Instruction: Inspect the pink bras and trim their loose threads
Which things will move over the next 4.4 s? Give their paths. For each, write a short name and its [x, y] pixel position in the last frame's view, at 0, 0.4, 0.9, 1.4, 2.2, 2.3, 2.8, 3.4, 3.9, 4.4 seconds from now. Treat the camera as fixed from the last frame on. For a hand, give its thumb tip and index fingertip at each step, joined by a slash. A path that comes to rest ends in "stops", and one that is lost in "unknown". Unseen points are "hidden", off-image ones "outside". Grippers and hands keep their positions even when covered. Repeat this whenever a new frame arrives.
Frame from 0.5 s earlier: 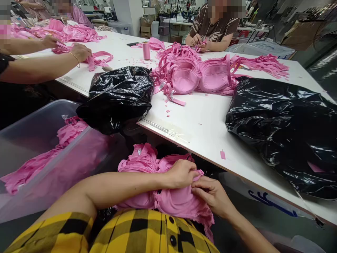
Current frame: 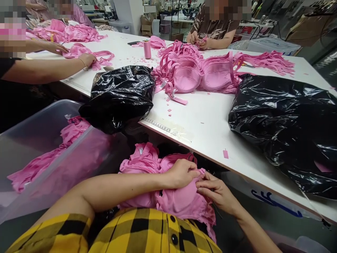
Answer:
left hand: [200, 174]/[192, 179] [203, 177]/[191, 181] [203, 175]/[194, 182] [206, 172]/[196, 178] [199, 193]/[192, 185] [198, 190]/[195, 187] [198, 184]/[206, 178] [194, 183]/[197, 177] [197, 173]/[196, 182] [196, 172]/[184, 183]
right hand: [194, 189]/[191, 193] [202, 188]/[199, 193] [196, 190]/[197, 200] [201, 187]/[203, 189] [206, 180]/[202, 187] [208, 182]/[205, 185] [205, 190]/[203, 193] [209, 185]/[208, 185] [197, 195]/[199, 193] [197, 197]/[204, 204]

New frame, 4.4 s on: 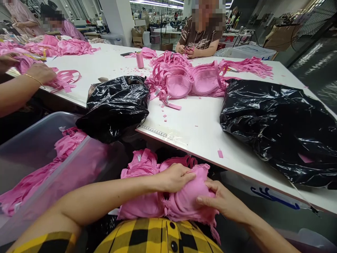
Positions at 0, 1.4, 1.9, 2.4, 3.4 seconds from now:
pink bra: [167, 197] [174, 199] [180, 201] [163, 208] [147, 205]
left hand: [195, 174]/[185, 186] [199, 186]/[194, 178] [177, 210]/[181, 182] [150, 222]/[160, 216] [152, 233]/[156, 230]
right hand: [198, 198]/[206, 205] [207, 187]/[204, 184] [211, 199]/[212, 208] unknown

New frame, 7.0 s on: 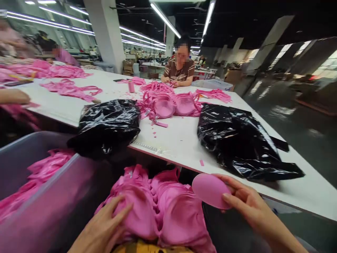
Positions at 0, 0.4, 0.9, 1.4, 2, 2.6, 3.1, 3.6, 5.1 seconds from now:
pink oval bra pad: [212, 191] [145, 233] [135, 236] [129, 230] [131, 242] [132, 238] [133, 238] [127, 239] [106, 247]
left hand: [119, 223]/[130, 206] outside/[155, 224] outside/[144, 227] [132, 249]/[138, 226] [133, 238]/[130, 235] [127, 241]/[134, 236] [133, 238]/[133, 239] [127, 236]/[127, 241] outside
right hand: [224, 192]/[212, 177] [156, 223]/[153, 210] [145, 251]/[141, 238] [143, 237]/[141, 226] [135, 235]/[130, 227] [136, 228]/[135, 226] [136, 230]/[136, 231] [134, 241]/[124, 235] [127, 228]/[125, 234]

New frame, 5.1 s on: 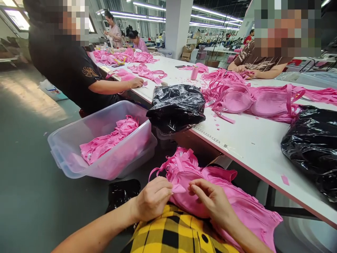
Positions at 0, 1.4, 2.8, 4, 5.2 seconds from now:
pink bra: [216, 207] [218, 208] [216, 201] [212, 213] [215, 215]
left hand: [170, 192]/[176, 196] [177, 196]/[171, 196] [178, 180]/[184, 182] [176, 176]/[182, 181] [181, 177]/[185, 181]
right hand: [190, 187]/[186, 190] [186, 188]/[186, 194] [186, 183]/[185, 191] [186, 183]/[182, 184] [189, 178]/[187, 182]

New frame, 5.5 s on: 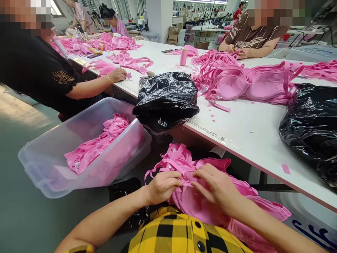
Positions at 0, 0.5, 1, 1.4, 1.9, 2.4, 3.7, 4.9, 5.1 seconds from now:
left hand: [177, 184]/[182, 187] [178, 190]/[185, 192] [179, 194]/[188, 195] [178, 189]/[186, 183] [182, 181]/[183, 182] [182, 184]/[184, 180] [179, 187]/[185, 188] [183, 201]/[192, 207] [186, 202]/[192, 205]
right hand: [192, 182]/[192, 179] [192, 187]/[192, 178] [187, 201]/[188, 188] [184, 198]/[191, 187] [184, 196]/[195, 186] [185, 195]/[193, 191] [195, 185]/[196, 195] [197, 208]/[189, 211] [201, 205]/[195, 208]

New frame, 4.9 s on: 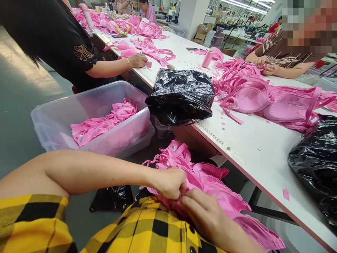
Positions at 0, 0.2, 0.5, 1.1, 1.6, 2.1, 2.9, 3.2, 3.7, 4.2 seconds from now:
pink bra: [213, 207] [214, 209] [217, 210] [224, 212] [225, 203] [226, 202] [208, 200] [211, 200] [213, 206] [208, 199]
left hand: [175, 194]/[182, 202] [177, 196]/[182, 201] [178, 194]/[184, 194] [182, 196]/[192, 196] [187, 181]/[192, 183] [192, 192]/[198, 191] [178, 183]/[179, 175] [179, 186]/[180, 183] [185, 193]/[186, 181] [188, 193]/[188, 176]
right hand: [188, 203]/[180, 205] [192, 202]/[185, 204] [189, 196]/[183, 195] [194, 192]/[188, 193] [203, 185]/[195, 186] [201, 183]/[196, 189] [200, 180]/[203, 186] [204, 174]/[203, 178] [203, 185]/[201, 186] [197, 192]/[194, 166]

